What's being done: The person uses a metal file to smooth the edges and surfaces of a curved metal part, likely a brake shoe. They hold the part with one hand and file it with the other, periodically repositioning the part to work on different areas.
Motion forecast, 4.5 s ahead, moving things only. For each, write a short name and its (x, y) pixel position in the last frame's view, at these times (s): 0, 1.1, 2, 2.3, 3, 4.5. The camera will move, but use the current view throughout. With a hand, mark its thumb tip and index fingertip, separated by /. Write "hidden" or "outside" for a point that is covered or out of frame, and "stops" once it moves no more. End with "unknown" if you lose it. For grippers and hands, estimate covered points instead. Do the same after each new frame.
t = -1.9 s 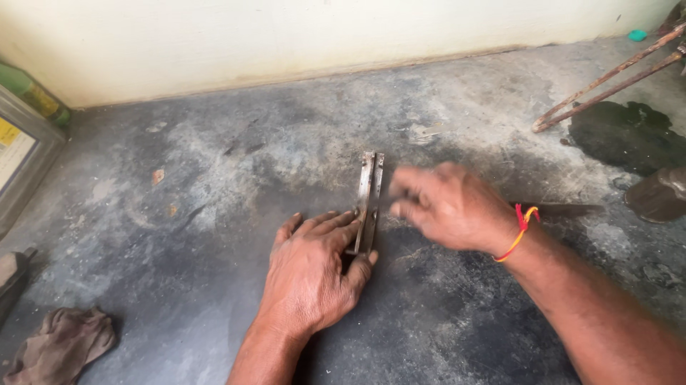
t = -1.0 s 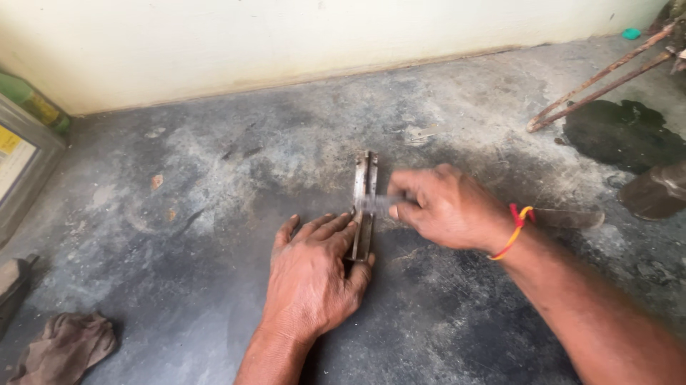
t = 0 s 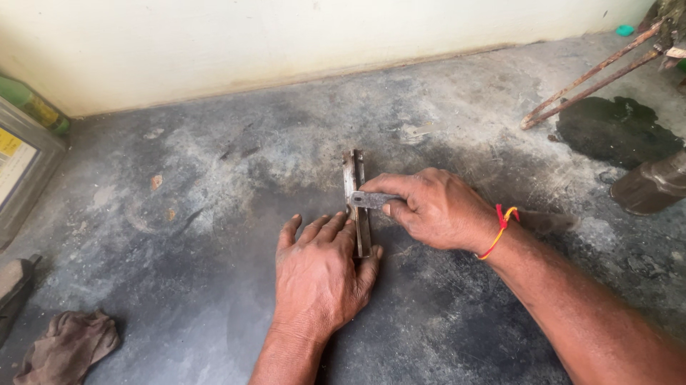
long flat metal file blade: (463, 212) (473, 211) hidden hidden (479, 201) (458, 207)
left hand: (374, 250)/(352, 221) (375, 248)/(354, 223) (371, 241)/(354, 229) (372, 242)/(355, 236) stops
right hand: (387, 211)/(369, 190) (389, 210)/(374, 193) (383, 212)/(378, 202) (386, 211)/(383, 202) (390, 203)/(392, 203) (378, 220)/(393, 223)

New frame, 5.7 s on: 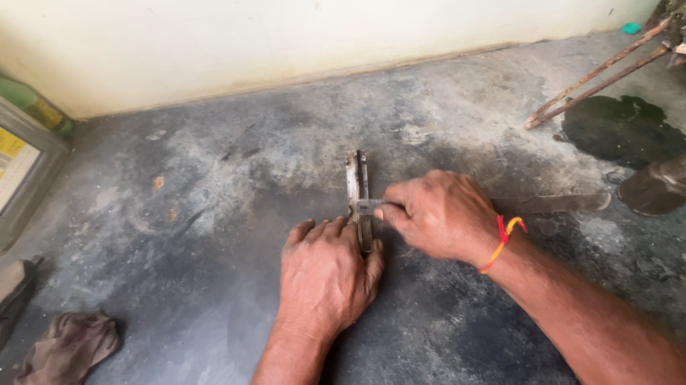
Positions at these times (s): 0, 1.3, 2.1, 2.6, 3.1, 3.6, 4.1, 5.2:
left hand: (376, 244)/(357, 234) (375, 245)/(355, 236) (373, 244)/(354, 235) (366, 244)/(345, 252) (366, 236)/(348, 231) (367, 238)/(345, 235) (362, 235)/(344, 232) (358, 233)/(341, 230)
right hand: (379, 211)/(396, 212) (380, 214)/(396, 215) (387, 212)/(404, 220) (387, 193)/(398, 193) (386, 199)/(403, 208) (385, 194)/(398, 202) (384, 196)/(402, 211) (387, 208)/(408, 224)

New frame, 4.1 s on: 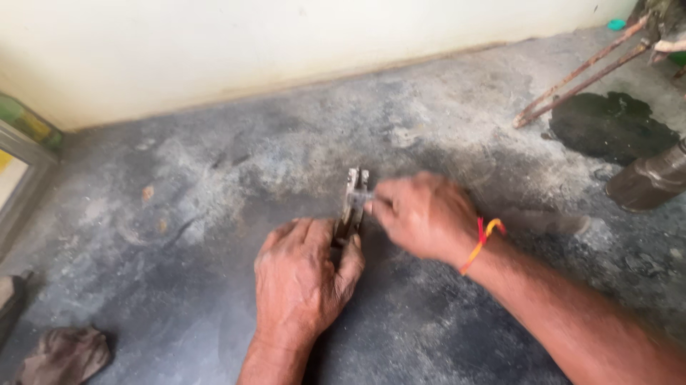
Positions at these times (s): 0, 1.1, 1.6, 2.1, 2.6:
left hand: (351, 241)/(334, 238) (348, 238)/(331, 236) (349, 241)/(332, 237) (349, 239)/(331, 236) (323, 236)/(312, 228)
right hand: (374, 200)/(393, 214) (378, 212)/(400, 227) (374, 203)/(378, 194) (372, 211)/(374, 202) (378, 193)/(380, 183)

